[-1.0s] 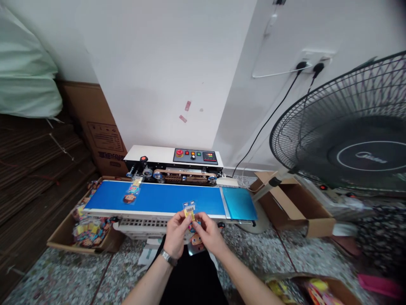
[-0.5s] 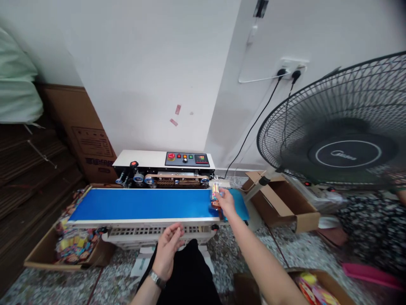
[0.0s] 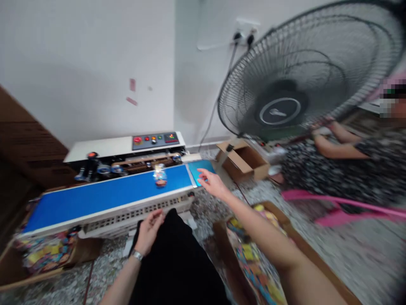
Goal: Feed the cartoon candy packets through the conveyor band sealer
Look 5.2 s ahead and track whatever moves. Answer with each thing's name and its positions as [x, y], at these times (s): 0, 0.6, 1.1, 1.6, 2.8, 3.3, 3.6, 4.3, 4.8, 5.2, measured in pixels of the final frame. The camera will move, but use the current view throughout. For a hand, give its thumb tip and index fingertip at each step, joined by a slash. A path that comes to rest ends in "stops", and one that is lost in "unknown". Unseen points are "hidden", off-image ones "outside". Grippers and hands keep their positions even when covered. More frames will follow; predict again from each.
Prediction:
bunch of cartoon candy packets: hidden [250, 259] [248, 257] [248, 256] [172, 217] [163, 205] [159, 204] [158, 203] [164, 202] [160, 205]
cartoon candy packet with pink top: hidden hidden hidden hidden [179, 209] [172, 198] [184, 181] [164, 173] stops
left hand: [163, 217]/[162, 212] [168, 220]/[166, 214] [169, 221]/[165, 214] [169, 222]/[165, 215] [173, 211]/[172, 201] [163, 202]/[159, 192] [160, 201]/[154, 192] [159, 199]/[155, 191] [164, 200]/[160, 192] [159, 201]/[156, 195]
right hand: [199, 180]/[197, 171] [265, 264]/[260, 249] [252, 250]/[251, 252] [248, 253]/[249, 253] [182, 193]/[183, 182] [172, 192]/[171, 186] [183, 173]/[185, 170] [169, 176]/[168, 177] [168, 182]/[167, 183] [185, 168]/[183, 170]

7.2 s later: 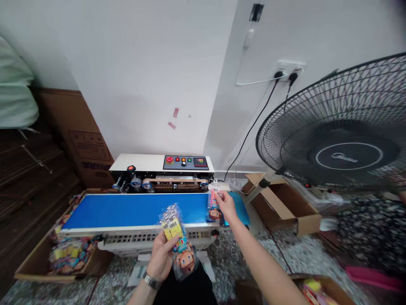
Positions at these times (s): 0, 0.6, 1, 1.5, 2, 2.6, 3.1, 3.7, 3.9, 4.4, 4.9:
cartoon candy packet with pink top: [214, 206] [184, 199] [184, 199] [184, 199] hidden hidden hidden hidden hidden hidden hidden
cartoon candy packet with red top: hidden hidden [216, 203] [186, 198] [186, 198] [186, 198] hidden hidden hidden hidden hidden
cartoon candy packet with red top: hidden hidden hidden hidden hidden [193, 219] [207, 211] [197, 202] [180, 200] stops
cartoon candy packet with orange top: hidden hidden hidden hidden hidden hidden [181, 222] [184, 220] [192, 221] [210, 199] [171, 201]
left hand: [178, 235]/[176, 226] [183, 234]/[179, 219] [180, 235]/[178, 226] [184, 232]/[182, 220] [185, 231]/[182, 221] [187, 230]/[184, 221] [181, 231]/[178, 225] [183, 230]/[180, 223] [185, 229]/[182, 220] [184, 230]/[180, 226] [180, 222]/[180, 217]
right hand: [215, 192]/[215, 194] [189, 213]/[186, 214] [220, 192]/[218, 194] [189, 216]/[188, 216] [190, 218]/[191, 222] [199, 211]/[199, 212] [210, 200]/[209, 200] [199, 198]/[198, 194] [194, 214]/[192, 214] [211, 191]/[212, 187] [193, 220]/[193, 220]

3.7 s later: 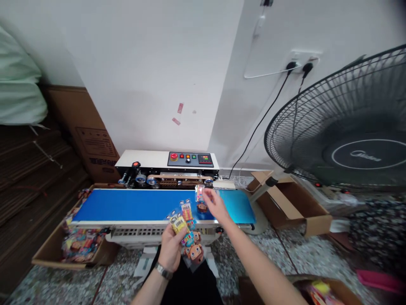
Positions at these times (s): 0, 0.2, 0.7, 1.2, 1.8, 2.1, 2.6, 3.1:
bunch of cartoon candy packets: [188, 236] [189, 239] [187, 241] [185, 234] [185, 239] [187, 236] [186, 240] [220, 201]
cartoon candy packet with red top: [201, 199] [184, 197] [184, 197] [184, 197] hidden hidden hidden hidden
cartoon candy packet with orange top: [188, 217] [195, 219] [214, 197] [174, 198] [174, 198] [174, 198] hidden hidden
cartoon candy packet with yellow top: hidden hidden hidden [196, 227] [207, 198] [183, 198] stops
left hand: [186, 227]/[183, 220] [189, 225]/[186, 217] [188, 227]/[184, 223] [184, 219]/[184, 214] [185, 224]/[183, 219] [182, 219]/[185, 215] [187, 224]/[191, 218] [182, 225]/[185, 218]
right hand: [203, 196]/[202, 191] [198, 212]/[196, 211] [215, 188]/[217, 184] [197, 217]/[196, 217] [215, 191]/[215, 187] [192, 221]/[191, 209] [189, 229]/[185, 216] [222, 196]/[223, 195]

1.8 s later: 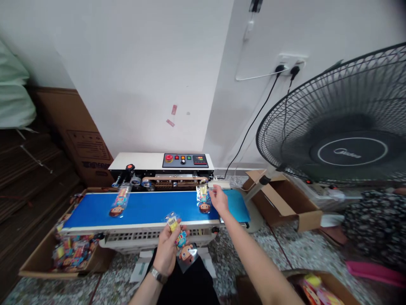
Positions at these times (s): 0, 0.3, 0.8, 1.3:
bunch of cartoon candy packets: [181, 241] [183, 238] [182, 242] [216, 202]
cartoon candy packet with yellow top: [203, 199] [179, 200] stops
right hand: [211, 192]/[212, 188] [188, 223]/[187, 210] [185, 231]/[181, 218] [218, 196]/[219, 195]

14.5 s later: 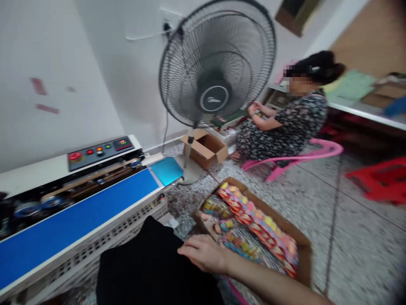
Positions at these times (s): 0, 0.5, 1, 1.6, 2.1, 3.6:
bunch of yellow cartoon candy packets: [213, 212] [213, 212] [213, 212] [212, 212] [211, 211] [134, 218]
right hand: [190, 255]/[181, 252] [258, 235]/[252, 231] [215, 212]/[213, 202] [214, 203]/[210, 197] [210, 210]/[208, 202] [138, 192]/[138, 193]

